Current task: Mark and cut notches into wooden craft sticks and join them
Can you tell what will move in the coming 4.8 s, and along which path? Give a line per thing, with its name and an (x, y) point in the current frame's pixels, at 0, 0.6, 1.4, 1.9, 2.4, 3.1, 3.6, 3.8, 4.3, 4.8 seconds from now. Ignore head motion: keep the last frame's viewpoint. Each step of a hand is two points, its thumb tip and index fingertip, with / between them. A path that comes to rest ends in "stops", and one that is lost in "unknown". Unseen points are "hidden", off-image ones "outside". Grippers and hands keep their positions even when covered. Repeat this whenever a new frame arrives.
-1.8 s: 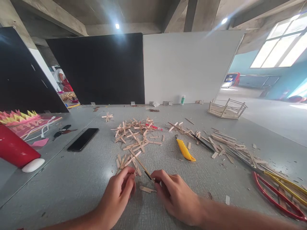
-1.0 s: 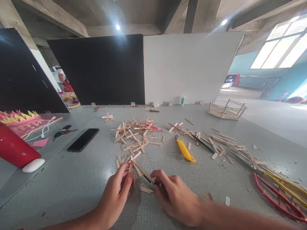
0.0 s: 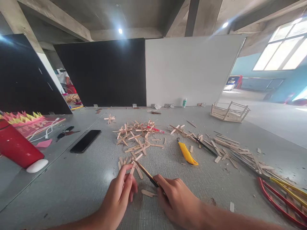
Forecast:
slim black and yellow craft knife: (149, 176) (152, 175) (152, 176) (148, 179) (146, 179) (146, 179) (145, 180) (145, 179) (154, 169) (147, 172)
whittled wooden craft stick: (133, 169) (134, 170) (134, 171) (138, 168) (139, 168) (141, 171) (142, 173) (142, 172) (143, 176) (140, 170)
left hand: (133, 173)/(136, 173) (134, 173)/(139, 176) (133, 171)/(135, 187) (134, 173)/(135, 190) stops
right hand: (159, 188)/(155, 191) (162, 185)/(154, 180) (157, 188)/(157, 192) (160, 188)/(150, 173) (159, 191)/(149, 176) (160, 191)/(148, 179) (159, 193)/(147, 179) (160, 192)/(147, 177) (170, 182)/(153, 167) (164, 190)/(149, 172)

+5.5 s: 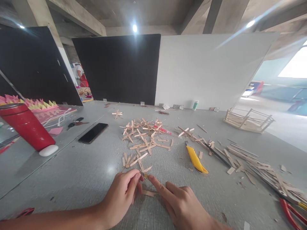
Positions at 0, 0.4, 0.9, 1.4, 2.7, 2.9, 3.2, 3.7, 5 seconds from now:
slim black and yellow craft knife: (148, 177) (147, 175) (155, 167) (147, 179) (149, 173) (149, 173) (159, 167) (150, 175) (149, 173)
right hand: (167, 194)/(150, 177) (166, 193)/(151, 175) (168, 184)/(157, 166) (163, 195)/(148, 178) (168, 189)/(150, 173) (169, 190)/(151, 172) (170, 179)/(158, 163) (165, 190)/(151, 172) (168, 183)/(154, 166)

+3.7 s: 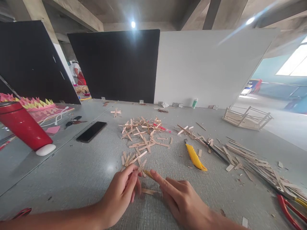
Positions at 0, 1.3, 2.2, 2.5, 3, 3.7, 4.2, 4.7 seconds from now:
slim black and yellow craft knife: (150, 174) (148, 171) (147, 171) (155, 160) (147, 173) (162, 158) (146, 172) (162, 159)
right hand: (164, 188)/(151, 170) (168, 181)/(153, 164) (168, 183)/(151, 168) (170, 178)/(156, 161) (163, 187)/(148, 171) (172, 177)/(158, 158) (165, 185)/(149, 170) (170, 175)/(157, 157)

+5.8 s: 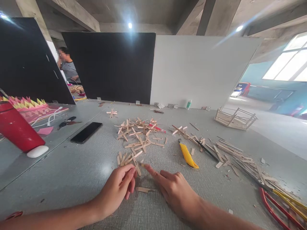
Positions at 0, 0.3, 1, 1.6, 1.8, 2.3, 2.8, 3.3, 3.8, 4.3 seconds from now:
slim black and yellow craft knife: (146, 166) (152, 160) (147, 164) (141, 170) (142, 171) (144, 169) (155, 158) (144, 167) (144, 168) (151, 162)
right hand: (160, 178)/(147, 164) (161, 172)/(151, 158) (159, 179)/(147, 164) (156, 183)/(144, 170) (157, 183)/(144, 170) (159, 182)/(146, 168) (166, 171)/(154, 156) (158, 181)/(145, 167) (156, 180)/(144, 167) (161, 176)/(148, 160)

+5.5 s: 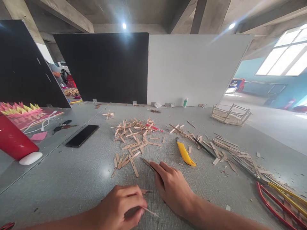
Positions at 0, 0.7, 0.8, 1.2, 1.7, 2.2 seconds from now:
left hand: (139, 205)/(148, 211) (137, 198)/(146, 199) (136, 195)/(146, 193) (139, 197)/(151, 182) (137, 192)/(146, 178) (133, 182)/(139, 173)
right hand: (158, 172)/(149, 163) (145, 200)/(144, 192) (143, 208)/(143, 197) (146, 208)/(147, 203) (144, 199)/(143, 200) (148, 194)/(150, 194)

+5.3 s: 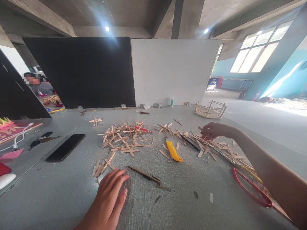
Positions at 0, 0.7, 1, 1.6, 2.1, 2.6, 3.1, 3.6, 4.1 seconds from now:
flat wooden craft stick: hidden hidden hidden hidden (153, 209) (150, 219) (147, 223) (146, 214) (145, 214)
right hand: (200, 130)/(200, 133) (202, 127)/(204, 128) (202, 127)/(203, 128) (189, 135)/(188, 140) (163, 198)/(154, 202) (161, 183)/(157, 182) (163, 174)/(162, 179) (175, 149)/(173, 145) unknown

